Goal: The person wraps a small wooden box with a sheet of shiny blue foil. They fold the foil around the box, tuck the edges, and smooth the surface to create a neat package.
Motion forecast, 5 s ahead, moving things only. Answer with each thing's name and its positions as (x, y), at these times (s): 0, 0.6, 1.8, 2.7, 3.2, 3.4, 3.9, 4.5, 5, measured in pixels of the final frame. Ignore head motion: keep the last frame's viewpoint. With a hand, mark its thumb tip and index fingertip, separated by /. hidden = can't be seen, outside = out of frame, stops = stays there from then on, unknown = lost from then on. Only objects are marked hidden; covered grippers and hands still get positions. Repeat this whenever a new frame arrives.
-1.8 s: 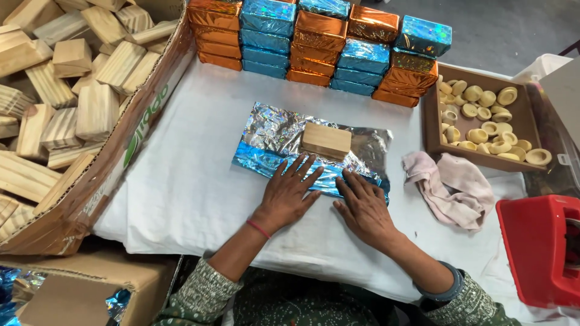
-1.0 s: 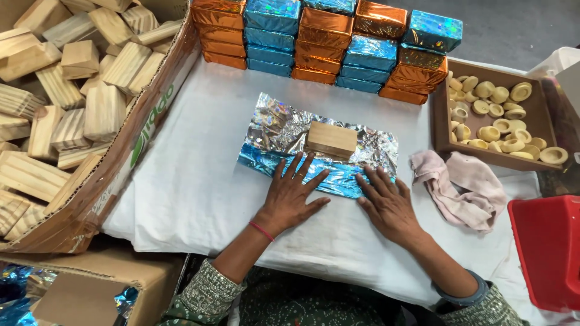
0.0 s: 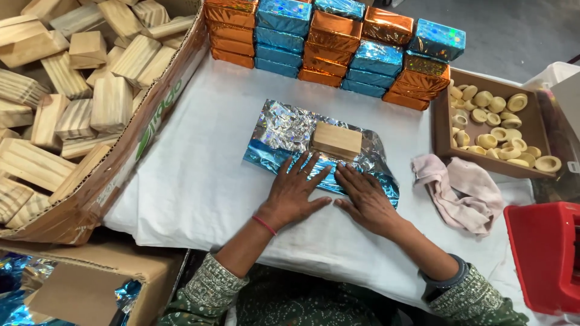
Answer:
shiny blue foil sheet: (323, 154) (330, 156) (333, 160) (331, 157) (329, 158) (331, 156) (330, 155) (334, 152) (336, 144)
left hand: (329, 200)/(329, 167) (308, 189)/(307, 167) (325, 163)/(338, 133) (310, 190)/(311, 169) (301, 183)/(308, 170) (303, 180)/(308, 168) (303, 172)/(306, 168) (293, 162)/(299, 158) (288, 145)/(289, 138)
right hand: (336, 201)/(337, 171) (340, 203)/(341, 174) (340, 205)/(341, 176) (342, 205)/(343, 177) (351, 201)/(346, 180) (350, 203)/(345, 178) (351, 197)/(344, 180) (362, 182)/(361, 176) (367, 160)/(360, 151)

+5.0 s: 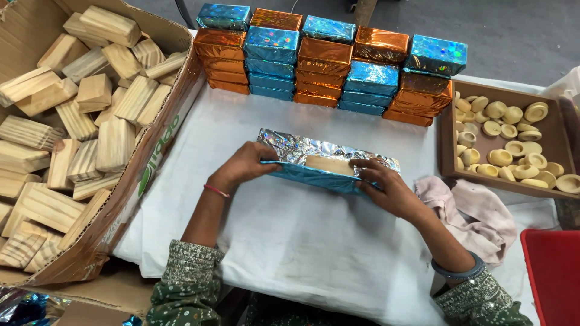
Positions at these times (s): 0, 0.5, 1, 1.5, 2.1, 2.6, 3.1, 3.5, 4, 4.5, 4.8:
left hand: (278, 171)/(280, 164) (264, 155)/(263, 152) (322, 198)/(326, 177) (322, 196)/(323, 170) (323, 194)/(321, 170) (324, 195)/(321, 171) (322, 193)/(322, 173) (315, 172)/(319, 164) (315, 172)/(318, 168) (292, 179)/(287, 165) (269, 171)/(266, 172)
right hand: (358, 185)/(351, 175) (358, 177)/(352, 166) (356, 178)/(352, 166) (356, 177)/(352, 166) (375, 188)/(377, 174) (414, 174)/(418, 158) (331, 194)/(334, 165) (332, 196)/(330, 170) (337, 181)/(334, 170) (341, 180)/(340, 167) (342, 180)/(340, 168)

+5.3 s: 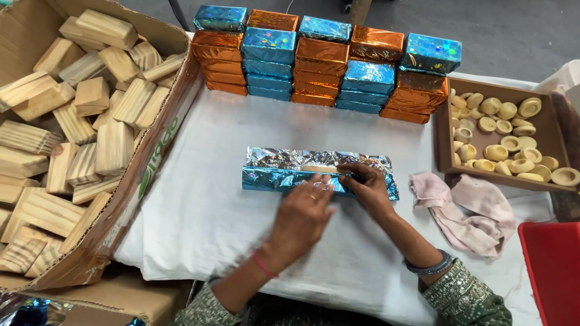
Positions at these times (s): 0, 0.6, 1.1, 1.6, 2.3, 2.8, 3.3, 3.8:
left hand: (333, 210)/(331, 184) (330, 206)/(325, 177) (330, 208)/(323, 177) (329, 208)/(322, 176) (315, 192)/(323, 183) (325, 204)/(324, 180) (335, 222)/(333, 190) (333, 219)/(330, 185)
right hand: (341, 179)/(340, 167) (342, 179)/(339, 169) (350, 176)/(360, 180) (377, 183)/(373, 172) (338, 181)/(340, 172) stops

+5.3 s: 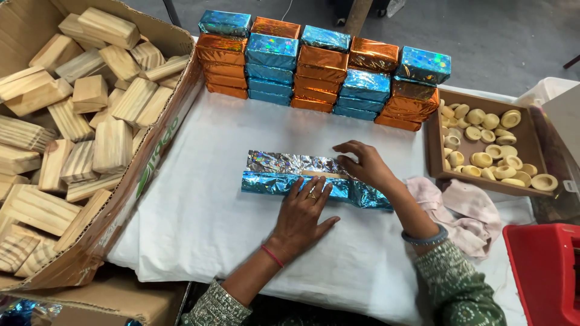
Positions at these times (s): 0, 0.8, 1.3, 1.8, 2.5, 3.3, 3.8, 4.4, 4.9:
left hand: (338, 219)/(328, 185) (336, 219)/(328, 184) (334, 218)/(324, 185) (305, 180)/(311, 161) (282, 174)/(287, 177) (318, 197)/(318, 175) (323, 197)/(317, 178) stops
right hand: (339, 158)/(334, 149) (331, 172)/(328, 168) (337, 190)/(325, 172) (333, 193)/(325, 176) (336, 195)/(325, 176) (338, 193)/(326, 176) (362, 192)/(347, 173) (372, 187)/(367, 181) (350, 194)/(342, 179)

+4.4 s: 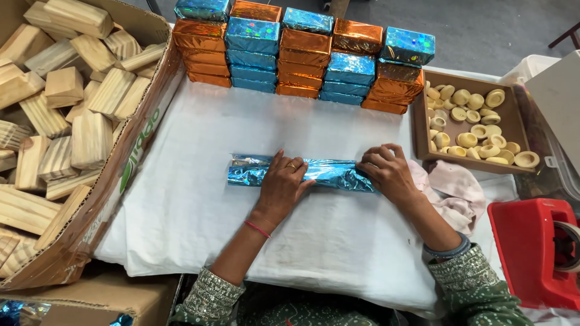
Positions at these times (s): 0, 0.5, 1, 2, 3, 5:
left hand: (313, 183)/(307, 164) (314, 183)/(307, 164) (313, 184)/(307, 164) (310, 182)/(304, 166) (294, 173)/(291, 157) unknown
right hand: (363, 172)/(357, 166) (341, 179)/(331, 165) (355, 192)/(357, 181) (319, 186)/(310, 166) (317, 189)/(311, 171) (316, 184)/(309, 167)

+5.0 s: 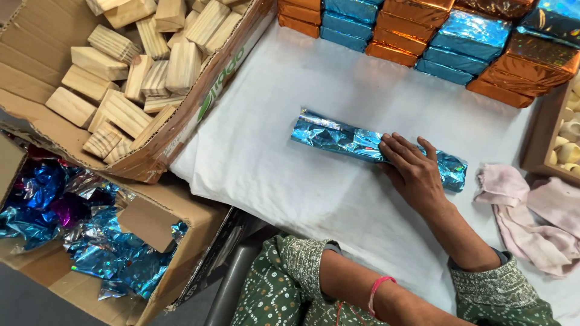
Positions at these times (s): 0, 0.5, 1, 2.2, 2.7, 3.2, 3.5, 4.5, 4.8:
shiny blue foil sheet: (378, 148) (379, 148) (380, 147) (377, 148) (381, 149) (395, 137) stops
right hand: (382, 165)/(380, 144) (382, 164)/(380, 144) (383, 163)/(382, 143) (388, 170)/(386, 148) (396, 172)/(408, 129) (421, 164)/(423, 138) (425, 162)/(435, 139) (415, 144)/(428, 123) (417, 145)/(425, 128)

